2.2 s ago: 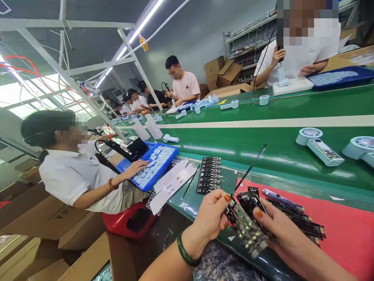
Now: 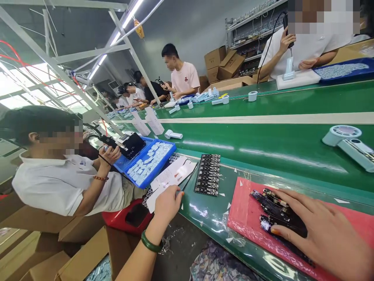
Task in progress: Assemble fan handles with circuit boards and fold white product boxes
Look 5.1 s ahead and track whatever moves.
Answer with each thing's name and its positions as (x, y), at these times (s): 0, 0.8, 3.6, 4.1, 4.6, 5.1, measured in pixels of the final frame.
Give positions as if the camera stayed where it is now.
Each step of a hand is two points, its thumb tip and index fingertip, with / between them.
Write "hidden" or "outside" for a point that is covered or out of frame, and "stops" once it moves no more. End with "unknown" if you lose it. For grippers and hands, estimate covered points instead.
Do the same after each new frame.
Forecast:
bunch of black circuit boards: (280, 208) (291, 212) hidden hidden hidden hidden
panel of black circuit boards: (208, 174) (217, 175) (258, 224) (272, 220) (288, 215) (294, 216)
thin black edge strip: hidden hidden (290, 192) (308, 182) (327, 170) (275, 153)
left hand: (180, 193)/(180, 192) (213, 185)/(212, 163) (243, 196)/(237, 200) unknown
right hand: (272, 222)/(270, 191) (292, 194)/(290, 169) (254, 217)/(251, 202) unknown

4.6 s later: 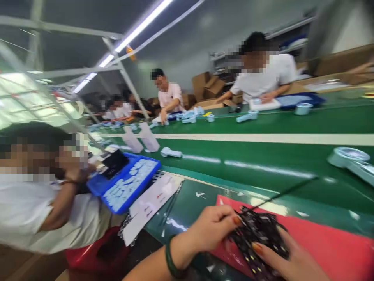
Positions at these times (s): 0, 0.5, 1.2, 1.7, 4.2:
pile of black circuit boards: (279, 255) (279, 255) (279, 255) (265, 246) (305, 215)
panel of black circuit boards: (258, 238) (263, 239) (282, 205) hidden hidden
thin black edge strip: (280, 194) (239, 175) (193, 170) (177, 178) (177, 178)
left hand: (246, 219)/(240, 231) (242, 209)/(232, 216) (194, 193)/(191, 192) (251, 268)/(260, 262) (263, 197)/(256, 188)

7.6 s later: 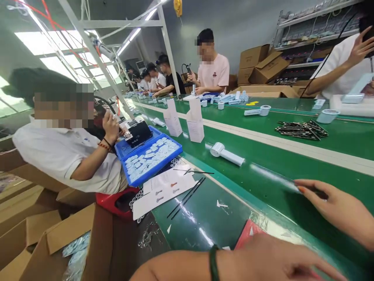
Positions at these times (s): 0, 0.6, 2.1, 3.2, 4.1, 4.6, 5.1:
white product box: (164, 190) (170, 187) (218, 244) outside outside hidden hidden
right hand: (299, 188)/(293, 183) (210, 181)/(204, 172) outside outside unknown

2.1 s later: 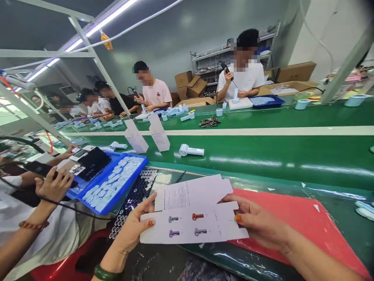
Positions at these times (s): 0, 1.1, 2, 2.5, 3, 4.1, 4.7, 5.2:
white product box: (193, 211) (233, 276) (242, 203) (261, 171) (255, 174) (261, 203) (256, 189) (250, 167)
left hand: (154, 219)/(156, 196) outside/(228, 245) (232, 210)/(240, 180) unknown
right hand: (236, 222)/(220, 207) (244, 254)/(229, 237) (292, 200)/(301, 172) (282, 178)/(283, 182) (285, 229)/(318, 147) (258, 223)/(274, 184) (281, 209)/(270, 169) (251, 182)/(250, 165)

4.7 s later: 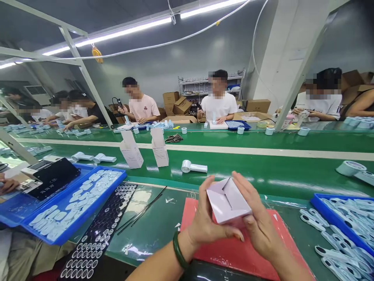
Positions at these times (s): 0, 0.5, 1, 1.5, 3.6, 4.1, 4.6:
white product box: (228, 201) (225, 178) (257, 149) (307, 146) stops
left hand: (242, 241)/(210, 176) (206, 181)/(196, 172) (235, 217)/(232, 209) (225, 211)/(230, 204) unknown
right hand: (245, 217)/(236, 182) (225, 195)/(225, 179) (251, 155)/(268, 151) (227, 169)/(228, 171) unknown

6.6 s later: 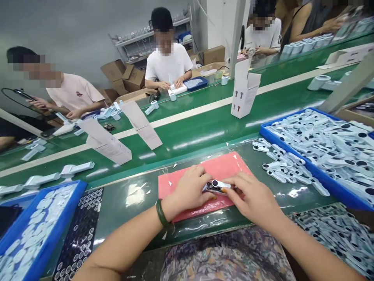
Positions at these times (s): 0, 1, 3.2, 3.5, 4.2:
light blue fan handle: (210, 187) (215, 198) (214, 125) stops
light blue fan handle: (77, 169) (77, 169) hidden hidden (217, 183)
small light blue handle cover: (221, 185) (219, 198) (217, 129) stops
small light blue handle cover: hidden hidden (239, 176) (232, 181) (236, 181)
left hand: (216, 194)/(213, 184) (213, 203)/(220, 199) unknown
right hand: (228, 188)/(224, 187) (222, 202)/(213, 192) (242, 175)/(241, 174) (238, 177)/(234, 170) (239, 184)/(233, 180)

